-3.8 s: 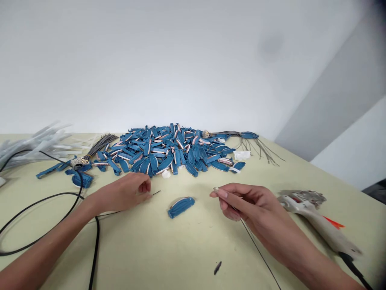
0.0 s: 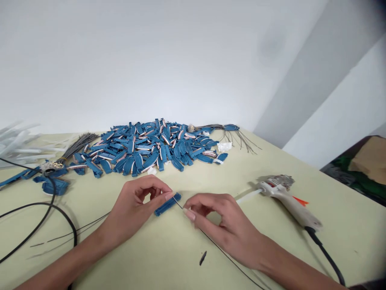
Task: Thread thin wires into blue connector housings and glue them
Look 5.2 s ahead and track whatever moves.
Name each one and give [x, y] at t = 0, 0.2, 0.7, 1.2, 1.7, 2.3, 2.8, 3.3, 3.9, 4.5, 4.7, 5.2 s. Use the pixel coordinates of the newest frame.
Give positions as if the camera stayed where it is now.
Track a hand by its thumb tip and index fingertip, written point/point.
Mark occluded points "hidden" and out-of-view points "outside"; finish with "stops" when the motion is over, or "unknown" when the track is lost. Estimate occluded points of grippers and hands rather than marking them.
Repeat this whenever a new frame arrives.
thin gray wire: [220, 247] [213, 255] [215, 234] [223, 243] [225, 247] [230, 251] [235, 248] [213, 236] [215, 235] [214, 233] [215, 233] [219, 228]
left hand: [173, 194]/[172, 198] [175, 199]/[176, 202] [171, 198]/[172, 202] [172, 198]/[174, 199] [173, 200]/[175, 204] [173, 196]/[173, 194] [176, 190]/[175, 195] [168, 180]/[172, 186] [175, 186]/[179, 186] [176, 190]/[180, 190] [177, 191]/[181, 192] [176, 194]/[181, 189]
right hand: [184, 212]/[186, 217] [176, 211]/[176, 202] [175, 201]/[170, 206] [178, 204]/[173, 208] [179, 204]/[174, 210] [196, 215]/[196, 234] [189, 208]/[192, 221] [189, 207]/[193, 222] [191, 208]/[196, 219] [191, 211]/[193, 218] [191, 210]/[193, 216] [191, 206]/[191, 212]

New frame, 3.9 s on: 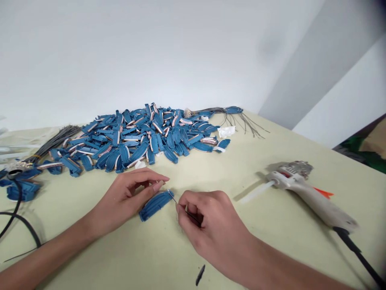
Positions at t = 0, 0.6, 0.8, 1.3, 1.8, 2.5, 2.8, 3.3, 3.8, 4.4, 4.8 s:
blue leaf-shaped housing with white edge: [156, 205] [157, 205] [160, 207] [160, 209] [161, 214] [163, 218] stops
thin gray wire: [214, 246] [213, 242] [214, 242] [220, 237] [221, 237] [222, 241] [224, 242] [225, 243] stops
left hand: [163, 184]/[170, 183] [165, 189]/[171, 188] [166, 191]/[172, 191] [165, 195]/[171, 188] [166, 201]/[175, 193] [165, 203]/[178, 196] [165, 204]/[178, 200] [166, 205]/[182, 202] [166, 206]/[178, 208] [165, 205]/[179, 205] [165, 206]/[180, 200]
right hand: [184, 210]/[190, 224] [185, 212]/[187, 222] [185, 212]/[188, 220] [184, 207]/[185, 214] [185, 200]/[180, 208] [186, 202]/[182, 211] [186, 202]/[183, 211] [185, 202]/[182, 212] [184, 203]/[181, 212] [184, 204]/[181, 212] [182, 206]/[181, 212]

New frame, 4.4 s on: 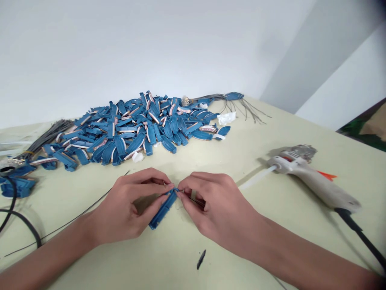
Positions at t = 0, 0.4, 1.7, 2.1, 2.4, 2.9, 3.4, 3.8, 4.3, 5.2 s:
thin gray wire: [227, 230] [228, 229] [250, 235] [251, 236] [249, 233] [248, 231] [251, 232] [251, 233] [244, 231] [244, 231]
left hand: [163, 195]/[177, 194] [163, 196]/[179, 189] [118, 189]/[116, 177] [120, 182]/[118, 183] [121, 180]/[119, 182] [119, 182]/[122, 183] [117, 182]/[121, 182] [125, 185]/[129, 183] [119, 188]/[120, 191] unknown
right hand: [183, 193]/[180, 201] [181, 195]/[180, 201] [210, 210]/[215, 218] [207, 206]/[211, 216] [207, 205]/[211, 218] [211, 207]/[210, 219] [212, 207]/[210, 218] [208, 207]/[209, 216] [221, 202]/[216, 199] unknown

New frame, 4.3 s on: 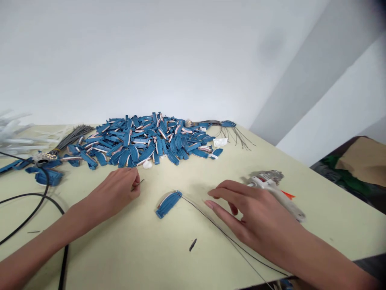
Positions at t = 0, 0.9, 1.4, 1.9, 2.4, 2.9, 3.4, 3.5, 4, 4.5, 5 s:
thin gray wire: [89, 210] [241, 184] [224, 240] [199, 236] [202, 252] [210, 244] [204, 246] [204, 247] [203, 244] [204, 237] [206, 236]

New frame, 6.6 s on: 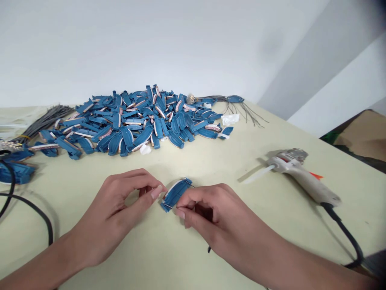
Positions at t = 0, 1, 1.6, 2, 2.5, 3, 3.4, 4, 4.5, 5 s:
blue leaf-shaped housing with white edge: [176, 195] [174, 195] [172, 198] [172, 202] [168, 206] [170, 205] [174, 188] [174, 186] [175, 188] [173, 190]
thin gray wire: hidden hidden hidden hidden [253, 280] [258, 243] [199, 246] [194, 250] [195, 250] [196, 253]
thin gray wire: [211, 236] [212, 224] [210, 241] [211, 263] [207, 267] [206, 260] [190, 242] [176, 247] [174, 247] [172, 248]
left hand: [162, 186]/[165, 202] [164, 196]/[169, 197] [163, 200]/[167, 194] [157, 226]/[170, 193] [161, 224]/[159, 207] [163, 221]/[157, 203] [159, 195]/[159, 179] [162, 190]/[160, 171] [159, 190]/[163, 184] [159, 189]/[163, 185]
right hand: [185, 214]/[185, 228] [180, 208]/[179, 219] [175, 213]/[179, 226] [185, 223]/[179, 232] [178, 216]/[175, 227] [176, 204]/[164, 209] [171, 186]/[171, 189] [172, 182]/[164, 184] [170, 178]/[162, 183] [167, 180]/[161, 183]

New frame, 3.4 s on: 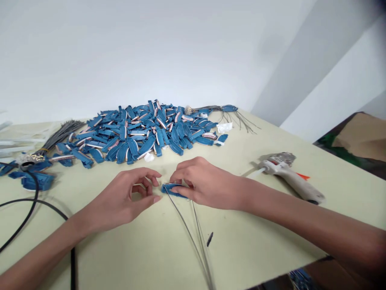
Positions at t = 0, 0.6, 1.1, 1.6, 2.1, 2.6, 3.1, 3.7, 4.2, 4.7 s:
thin gray wire: [199, 239] [194, 242] [196, 243] [197, 245] [198, 240] [199, 240] [204, 240] [210, 241] [204, 241] [188, 237]
thin gray wire: [191, 238] [180, 242] [178, 242] [176, 243] [178, 237] [179, 236] [177, 236] [183, 236] [181, 236] [167, 232]
left hand: [163, 196]/[162, 183] [166, 192]/[163, 176] [163, 192]/[167, 187] [163, 191]/[166, 188] [160, 191]/[165, 181] [160, 191]/[165, 177] [161, 193]/[164, 181] [163, 191]/[164, 182] [165, 193]/[160, 189] [168, 192]/[161, 171]
right hand: [173, 189]/[173, 192] [174, 185]/[167, 187] [173, 182]/[165, 187] [169, 184]/[165, 186] [171, 184]/[164, 187] [174, 186]/[166, 194] [174, 186]/[168, 195] [174, 190]/[173, 200] [177, 190]/[171, 195] [176, 183]/[170, 187]

